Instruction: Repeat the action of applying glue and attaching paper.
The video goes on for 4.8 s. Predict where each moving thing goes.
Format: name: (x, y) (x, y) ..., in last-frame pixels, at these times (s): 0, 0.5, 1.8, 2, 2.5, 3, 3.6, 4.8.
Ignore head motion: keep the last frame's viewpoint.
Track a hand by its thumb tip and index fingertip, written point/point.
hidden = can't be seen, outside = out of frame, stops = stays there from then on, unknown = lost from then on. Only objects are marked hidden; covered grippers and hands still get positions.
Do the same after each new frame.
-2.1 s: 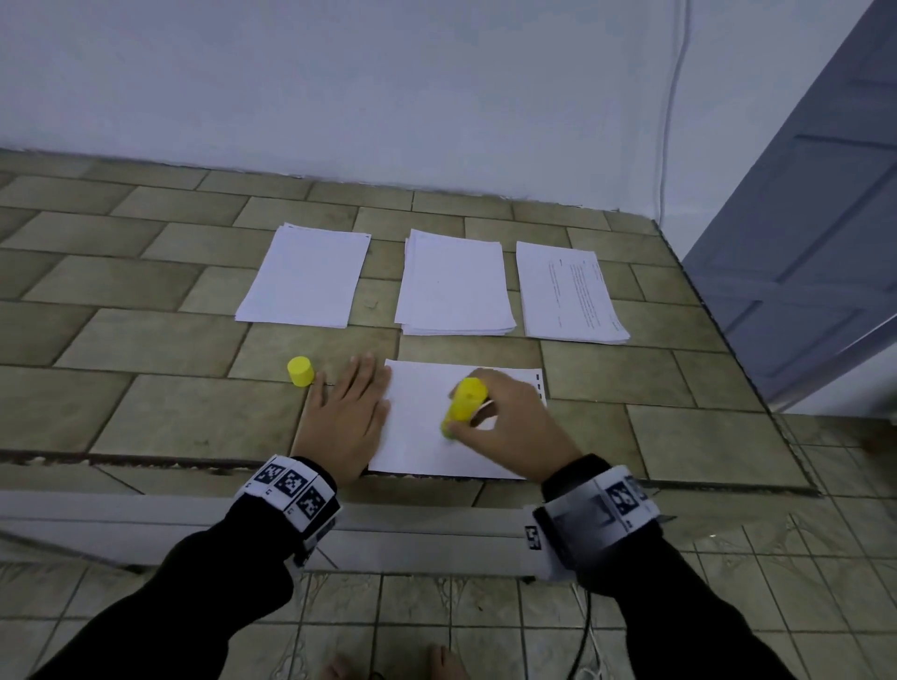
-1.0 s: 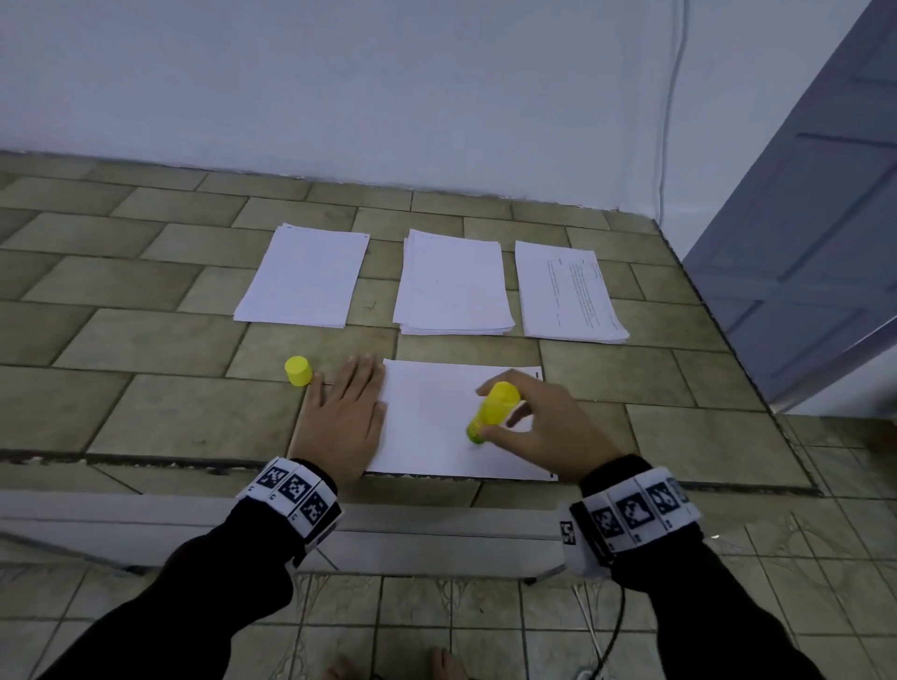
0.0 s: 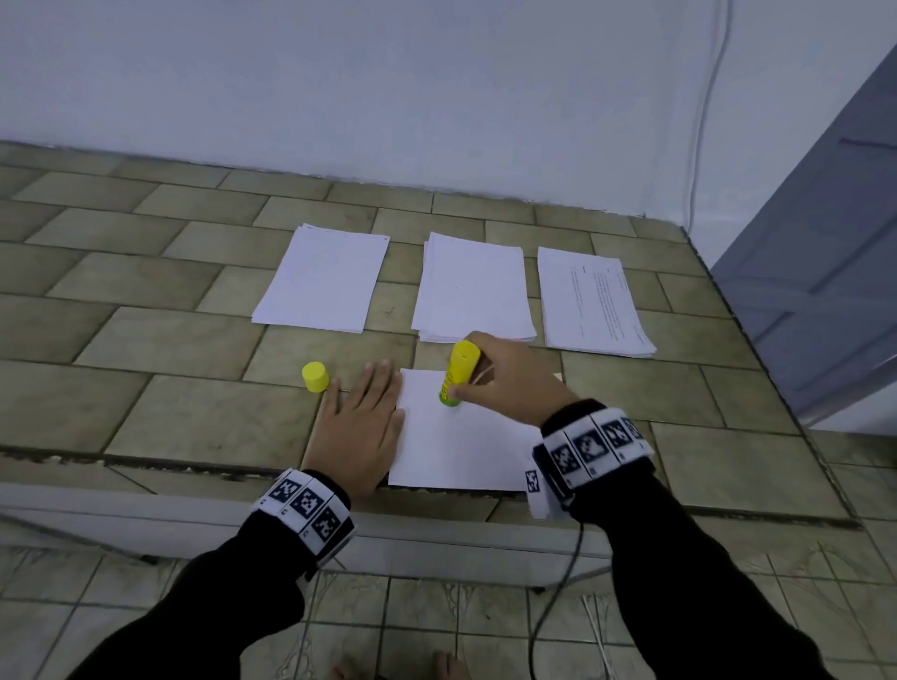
yellow glue stick: (458, 372) (486, 431) (553, 387) (549, 355) (585, 386) (655, 365) stops
printed sheet with long lines of text: (591, 300) (591, 300) (591, 300) (591, 300) (591, 300) (591, 300) (589, 290) (472, 379)
left hand: (400, 410)/(398, 377) (434, 438)/(403, 371) (420, 435)/(401, 385) (420, 434)/(401, 382) (420, 435)/(401, 383) (418, 431)/(396, 377) (411, 424)/(394, 377) (395, 360)/(394, 338)
right hand: (452, 392)/(464, 378) (474, 448)/(474, 427) (540, 410)/(539, 391) (539, 374)/(546, 361) (588, 396)/(591, 381) (637, 376)/(666, 371) (565, 329)/(575, 314) (520, 419)/(513, 390)

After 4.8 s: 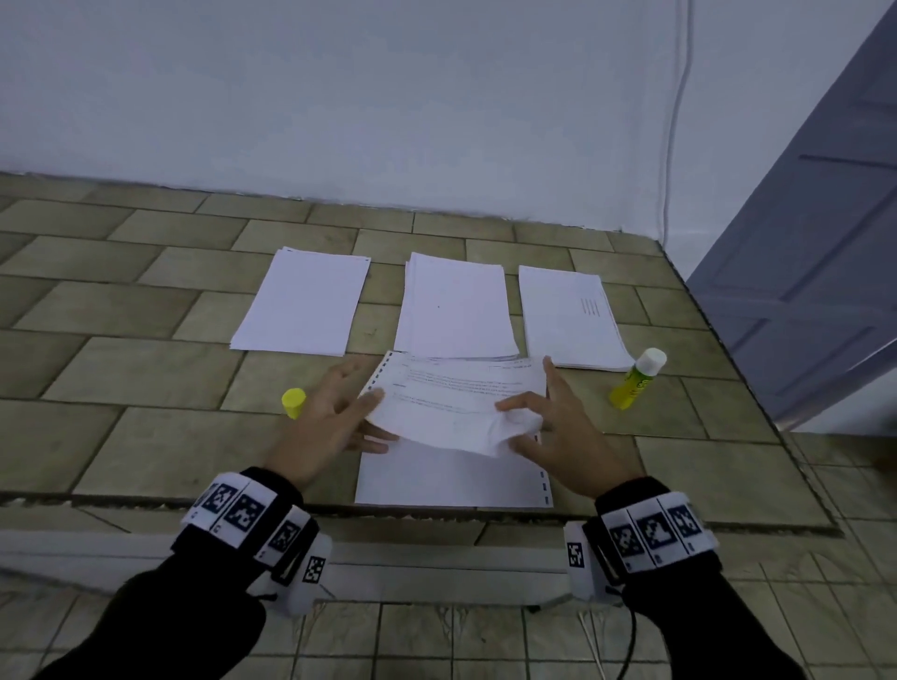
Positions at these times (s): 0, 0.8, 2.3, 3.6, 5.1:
printed sheet with long lines of text: (454, 401) (457, 430) (458, 440) (460, 448) (460, 448)
left hand: (376, 384)/(375, 362) (381, 439)/(389, 432) (383, 463)/(385, 454) (401, 438)/(392, 405) (420, 436)/(391, 386)
right hand: (504, 439)/(496, 410) (523, 449)/(520, 421) (531, 464)/(524, 429) (510, 424)/(518, 388) (517, 395)/(513, 387)

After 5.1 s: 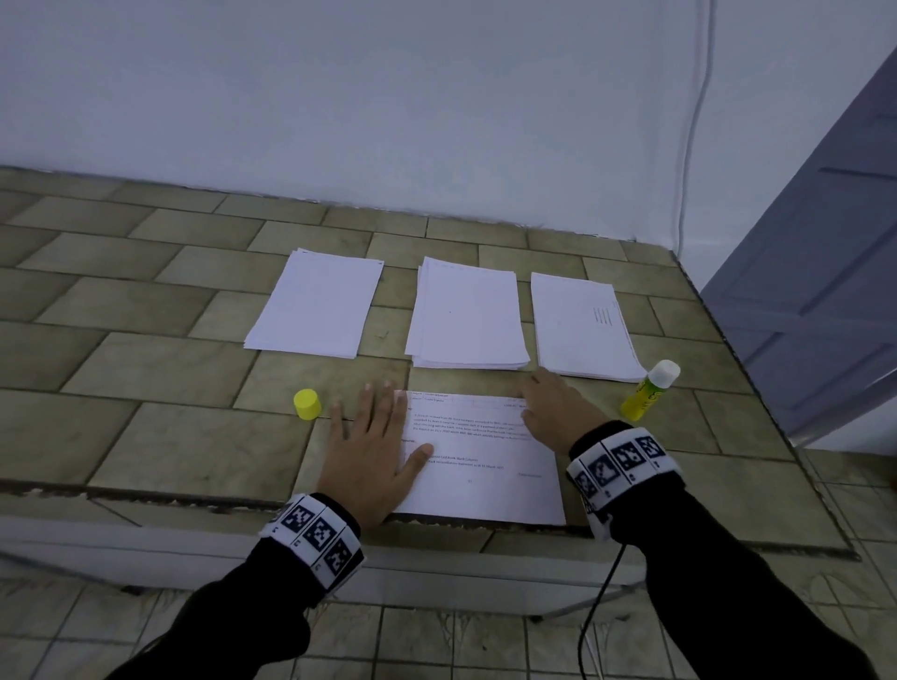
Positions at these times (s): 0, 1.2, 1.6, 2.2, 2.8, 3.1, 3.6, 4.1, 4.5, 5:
yellow glue stick: (649, 391) (649, 391) (649, 391) (642, 387) (635, 389) (606, 391) (547, 388) (467, 381) (417, 377) (489, 383)
printed sheet with long lines of text: (472, 457) (466, 315) stops
blank sheet with punched edge: (318, 304) (318, 304) (318, 304) (322, 299) (368, 252) (472, 415) (472, 449) (460, 471) stops
left hand: (430, 441)/(401, 390) (431, 438)/(415, 411) (319, 319)/(293, 300) (335, 339)/(320, 313) (356, 282)/(342, 257) (426, 465)/(441, 422) (412, 480)/(424, 421) (414, 476)/(393, 439) (423, 475)/(398, 405) (420, 478)/(400, 410)
right hand: (527, 402)/(523, 395) (500, 342)/(512, 335) (612, 332)/(643, 303) (631, 395)/(651, 382) (630, 404)/(644, 387) (598, 398)/(612, 376) (540, 395)/(545, 378) (458, 391)/(465, 361) (414, 390)/(421, 376) (486, 391)/(498, 382)

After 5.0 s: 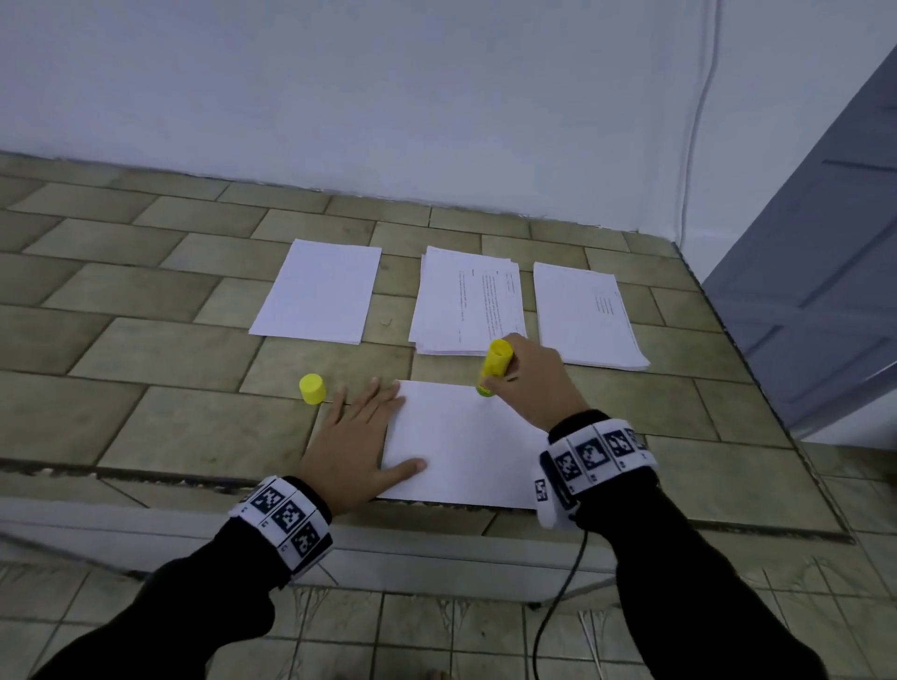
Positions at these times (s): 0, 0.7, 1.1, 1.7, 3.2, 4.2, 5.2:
yellow glue stick: (493, 366) (418, 402) (479, 400) (471, 428) (408, 444) (479, 457) (550, 448)
left hand: (424, 460)/(404, 396) (429, 473)/(410, 391) (427, 476)/(404, 393) (396, 432)/(404, 394) (434, 487)/(408, 393) stops
right hand: (490, 377)/(501, 368) (409, 416)/(424, 411) (477, 407)/(492, 411) (459, 438)/(472, 430) (404, 459)/(402, 435) (468, 471)/(469, 448) (536, 463)/(530, 438)

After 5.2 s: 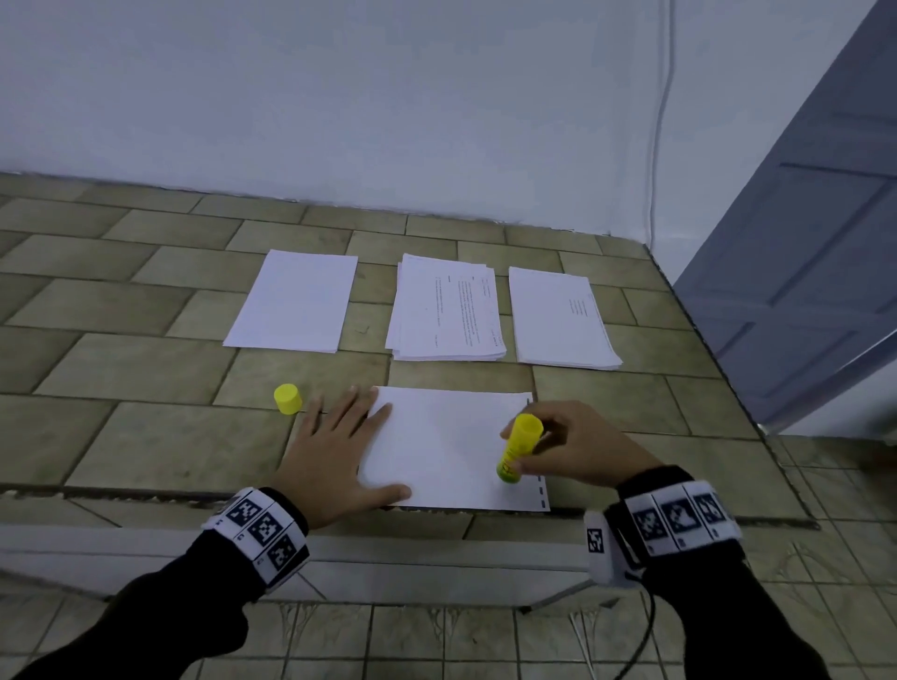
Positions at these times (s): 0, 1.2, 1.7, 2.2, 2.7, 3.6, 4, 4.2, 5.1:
yellow glue stick: (520, 447) (558, 411) (611, 373) stops
printed sheet with small text block: (559, 317) (559, 317) (559, 317) (559, 317) (554, 311) (448, 412) (453, 410) (454, 412) (449, 432)
left hand: (408, 488)/(388, 402) (407, 488)/(388, 403) (404, 478)/(380, 414) (399, 470)/(379, 409) (399, 469)/(378, 407) (386, 408)/(373, 373) (368, 419)/(388, 404) (370, 423)/(389, 408) (375, 455)/(382, 433)
right hand: (510, 463)/(504, 439) (559, 415)/(556, 403) (603, 384)/(624, 371) (526, 366)/(529, 364) (537, 348)/(550, 340) (493, 444)/(490, 409) (534, 425)/(527, 403) (527, 432)/(531, 412) (521, 462)/(522, 435)

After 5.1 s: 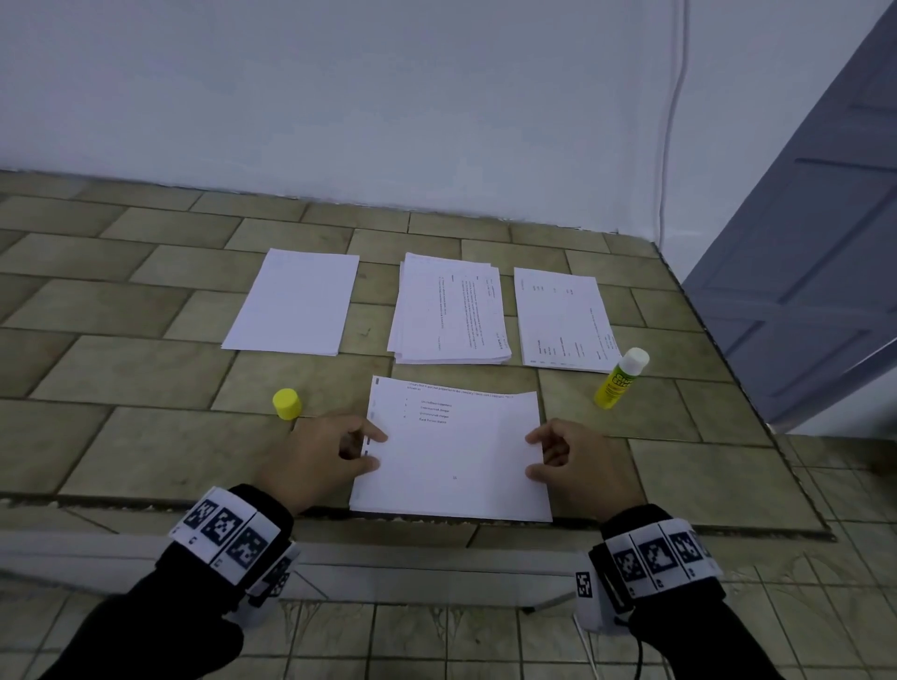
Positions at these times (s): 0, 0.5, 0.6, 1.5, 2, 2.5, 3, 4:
printed sheet with small text block: (453, 449) (453, 451) (453, 451) (430, 439) stops
left hand: (376, 462)/(384, 440) (378, 464)/(384, 443) (378, 464)/(384, 443) (401, 431)/(390, 413) (396, 440)/(386, 408) (397, 438)/(387, 404) (397, 441)/(386, 408) (409, 434)/(384, 397)
right hand: (526, 470)/(527, 442) (530, 471)/(529, 442) (530, 471)/(529, 443) (507, 449)/(510, 423) (419, 427)/(436, 408) (448, 431)/(479, 398) (411, 451)/(430, 414) (522, 405)/(521, 388)

